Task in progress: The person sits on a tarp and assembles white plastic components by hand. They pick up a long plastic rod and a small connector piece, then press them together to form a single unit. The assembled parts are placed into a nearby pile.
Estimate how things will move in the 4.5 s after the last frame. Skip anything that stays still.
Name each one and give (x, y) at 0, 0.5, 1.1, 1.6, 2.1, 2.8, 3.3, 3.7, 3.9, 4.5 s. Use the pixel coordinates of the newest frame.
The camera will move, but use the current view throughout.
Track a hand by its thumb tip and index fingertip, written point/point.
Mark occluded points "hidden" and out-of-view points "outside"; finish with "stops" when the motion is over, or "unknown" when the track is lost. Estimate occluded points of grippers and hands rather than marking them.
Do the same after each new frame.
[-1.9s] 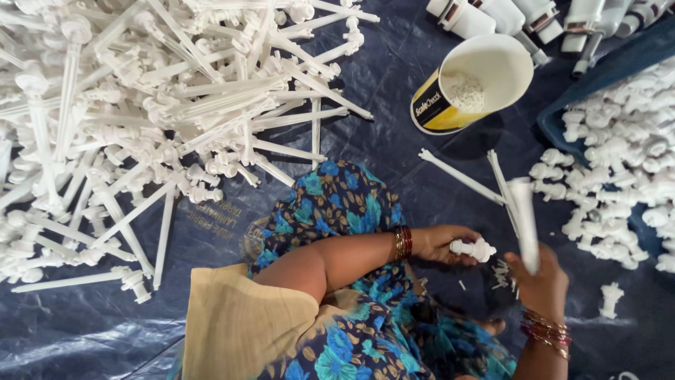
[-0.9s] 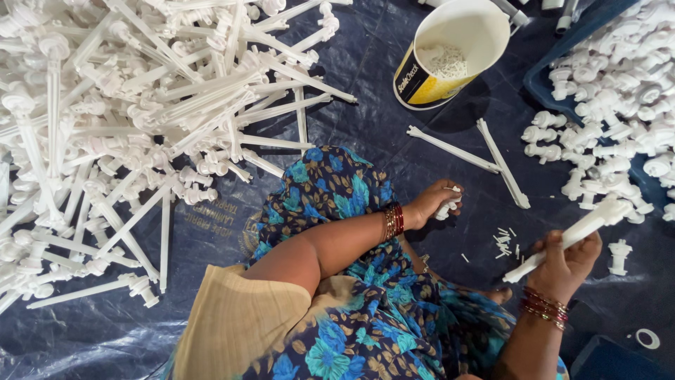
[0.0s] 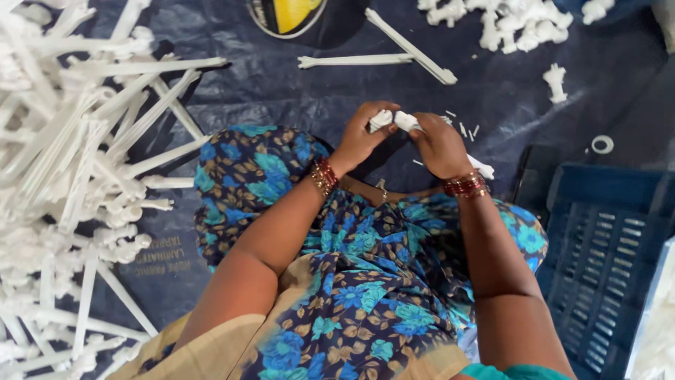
long white plastic rod: (445, 147) (443, 146) (444, 144) (444, 145) (445, 146) (448, 144) (450, 143) (459, 138) (453, 131) (426, 76)
small white plastic connector: (381, 120) (383, 125) (384, 127) (386, 128) (387, 130) (387, 133) (390, 132) (390, 134) (380, 129) (366, 129)
left hand: (396, 128)/(394, 109) (398, 140)/(398, 110) (399, 134)/(399, 119) (398, 133)/(396, 122) (399, 134)/(398, 123) (399, 138)/(395, 128) (401, 136)/(401, 123) (401, 139)/(396, 130) (386, 122)/(386, 124) (360, 108)/(365, 111)
right hand: (412, 133)/(411, 118) (406, 136)/(408, 119) (408, 136)/(407, 120) (409, 137)/(406, 122) (410, 137)/(407, 122) (410, 137)/(406, 124) (412, 137)/(410, 124) (413, 140)/(408, 128) (425, 131)/(429, 109) (417, 152)/(412, 146)

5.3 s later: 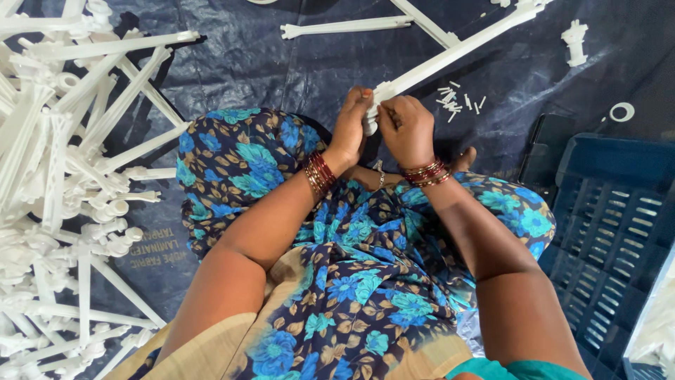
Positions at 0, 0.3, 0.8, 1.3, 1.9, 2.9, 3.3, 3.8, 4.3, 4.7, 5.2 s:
long white plastic rod: (461, 49) (466, 58) (467, 61) (463, 43) (460, 85) (444, 128) (451, 125) (450, 126) (456, 126) (455, 128) (445, 55)
small white plastic connector: (372, 112) (375, 112) hidden hidden hidden hidden (383, 114) (382, 114) (382, 116) (381, 119) (362, 46)
left hand: (369, 94)/(373, 96) (374, 97)/(378, 102) (380, 104)/(384, 104) (382, 101)/(383, 102) (379, 95)/(381, 100) (378, 100)/(380, 106) (403, 140)/(389, 100) (399, 133)/(390, 104) (384, 127)/(383, 101) (387, 127)/(381, 110) (312, 70)/(310, 62)
right hand: (381, 107)/(386, 106) (385, 108)/(388, 112) (389, 109)/(390, 116) (392, 104)/(395, 109) (387, 121)/(404, 93) (379, 131)/(390, 107) (389, 127)/(400, 104) (391, 123)/(399, 108) (394, 127)/(399, 104) (394, 127)/(400, 110) (471, 65)/(480, 64)

